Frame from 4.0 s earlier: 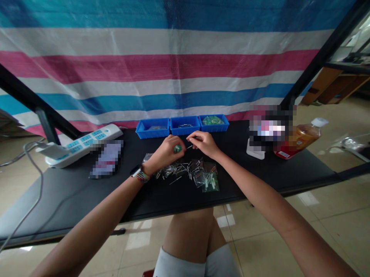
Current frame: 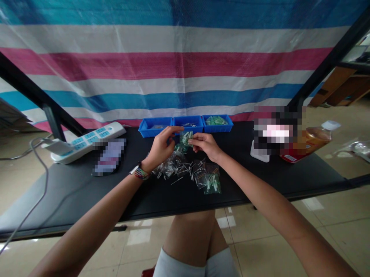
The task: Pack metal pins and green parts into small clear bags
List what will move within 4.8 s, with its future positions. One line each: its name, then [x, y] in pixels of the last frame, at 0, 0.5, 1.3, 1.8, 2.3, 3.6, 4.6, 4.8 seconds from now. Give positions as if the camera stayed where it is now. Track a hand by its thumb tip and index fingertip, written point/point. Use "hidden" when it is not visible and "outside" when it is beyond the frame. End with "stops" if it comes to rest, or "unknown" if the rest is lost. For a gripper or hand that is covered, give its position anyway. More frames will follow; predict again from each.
small clear bag of green parts: [186, 138] [184, 136] [214, 121] [211, 121] [216, 121] [216, 121] [216, 121] hidden
small clear bag of green parts: [180, 149] [180, 149] [180, 149] [180, 149] [184, 150] [187, 138] [185, 142] [203, 121]
left hand: [176, 139]/[184, 130] [181, 137]/[182, 138] [182, 140]/[183, 143] [180, 144]/[183, 144] [182, 148]/[184, 142] [184, 142]/[184, 128] [186, 142]/[181, 150] [182, 141]/[181, 147]
right hand: [186, 142]/[191, 142] [190, 135]/[188, 135] [210, 127]/[212, 119] [208, 128]/[212, 122] [202, 134]/[198, 123] [186, 140]/[188, 136] [187, 139]/[189, 140] [208, 121]/[209, 124]

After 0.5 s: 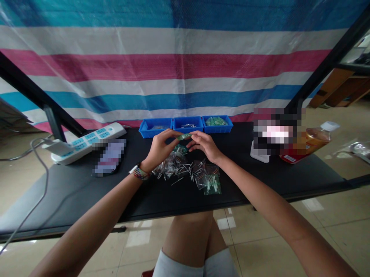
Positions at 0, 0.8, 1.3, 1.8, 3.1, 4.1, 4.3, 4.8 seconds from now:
small clear bag of green parts: [184, 137] [214, 121] [211, 121] [216, 121] [216, 121] [216, 121] hidden hidden
small clear bag of green parts: [180, 150] [180, 150] [180, 150] [184, 151] [187, 138] [185, 143] [203, 122] [211, 122]
left hand: [181, 138]/[182, 138] [182, 141]/[183, 144] [180, 144]/[184, 145] [182, 148]/[184, 142] [184, 142]/[184, 129] [186, 142]/[181, 150] [182, 142]/[181, 148] [180, 144]/[182, 147]
right hand: [190, 136]/[188, 136] [210, 128]/[212, 120] [208, 129]/[212, 122] [202, 134]/[198, 124] [187, 140]/[189, 137] [187, 140]/[189, 141] [208, 121]/[209, 124] [209, 128]/[212, 120]

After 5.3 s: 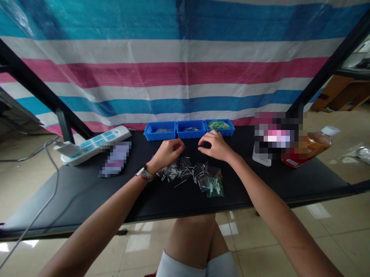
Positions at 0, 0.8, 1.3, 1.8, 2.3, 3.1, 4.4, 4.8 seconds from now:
small clear bag: hidden hidden [190, 158] [188, 150] [192, 147] [192, 145] [197, 151] [195, 148]
left hand: [184, 147]/[185, 150] [184, 149]/[186, 152] [186, 160]/[188, 158] [188, 147]/[185, 146] [190, 148]/[191, 147] [187, 145]/[190, 143] [174, 139]/[176, 136] [190, 151]/[196, 146]
right hand: [201, 148]/[201, 146] [198, 153]/[197, 156] [196, 152]/[194, 153] [190, 150]/[189, 145] [193, 144]/[194, 141] [194, 141]/[194, 142] [198, 146]/[199, 147] [196, 141]/[198, 142]

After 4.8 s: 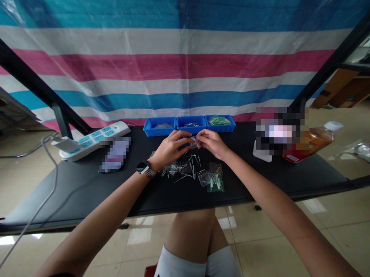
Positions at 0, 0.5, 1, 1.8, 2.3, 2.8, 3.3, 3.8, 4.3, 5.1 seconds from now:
small clear bag: [195, 143] [191, 142] [189, 140] [191, 136] [182, 132] [164, 126] stops
metal pin: hidden hidden hidden hidden [206, 130] [213, 129] [211, 141] [205, 139] [191, 141] [191, 138]
left hand: [190, 146]/[196, 141] [189, 140]/[190, 142] [185, 139]/[189, 135] [187, 140]/[192, 136] [181, 132]/[180, 129] [159, 119]/[161, 121] [163, 127]/[164, 121] [184, 142]/[186, 140] [189, 145]/[190, 142] [188, 138]/[186, 144]
right hand: [196, 137]/[198, 137] [192, 138]/[190, 136] [191, 140]/[193, 143] [193, 139]/[195, 135] [202, 132]/[202, 131] [213, 130]/[211, 129] [217, 142]/[215, 143] [209, 144]/[204, 145] [195, 145]/[193, 140] [193, 139]/[196, 140]

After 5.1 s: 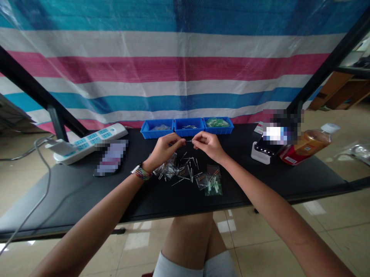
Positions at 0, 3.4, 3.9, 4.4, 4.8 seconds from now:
left hand: [186, 141]/[184, 146] [180, 147]/[181, 147] [180, 147]/[181, 146] [182, 141]/[182, 143] [187, 139]/[185, 138]

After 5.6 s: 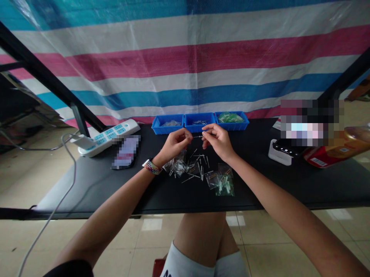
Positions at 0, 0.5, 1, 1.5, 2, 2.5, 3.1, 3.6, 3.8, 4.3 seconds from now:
metal pin: [197, 137] [196, 136] [205, 120] hidden hidden hidden hidden hidden hidden hidden
metal pin: hidden hidden hidden [197, 145] [195, 137] [195, 135] [196, 136] [205, 122] hidden hidden
left hand: [195, 137]/[190, 141] [193, 136]/[191, 142] [194, 152]/[191, 153] [193, 148]/[193, 148] [194, 136]/[191, 142] [192, 136]/[190, 141] [192, 133]/[190, 144] [193, 155]/[196, 153] [193, 154]/[195, 155] [192, 143]/[192, 143]
right hand: [202, 132]/[203, 130] [201, 137]/[205, 136] [208, 126]/[207, 124] [200, 141]/[197, 141] [195, 138]/[199, 141] [198, 133]/[199, 137] [199, 135]/[203, 135] [210, 125]/[207, 123] [209, 130]/[203, 127] [198, 139]/[200, 137]

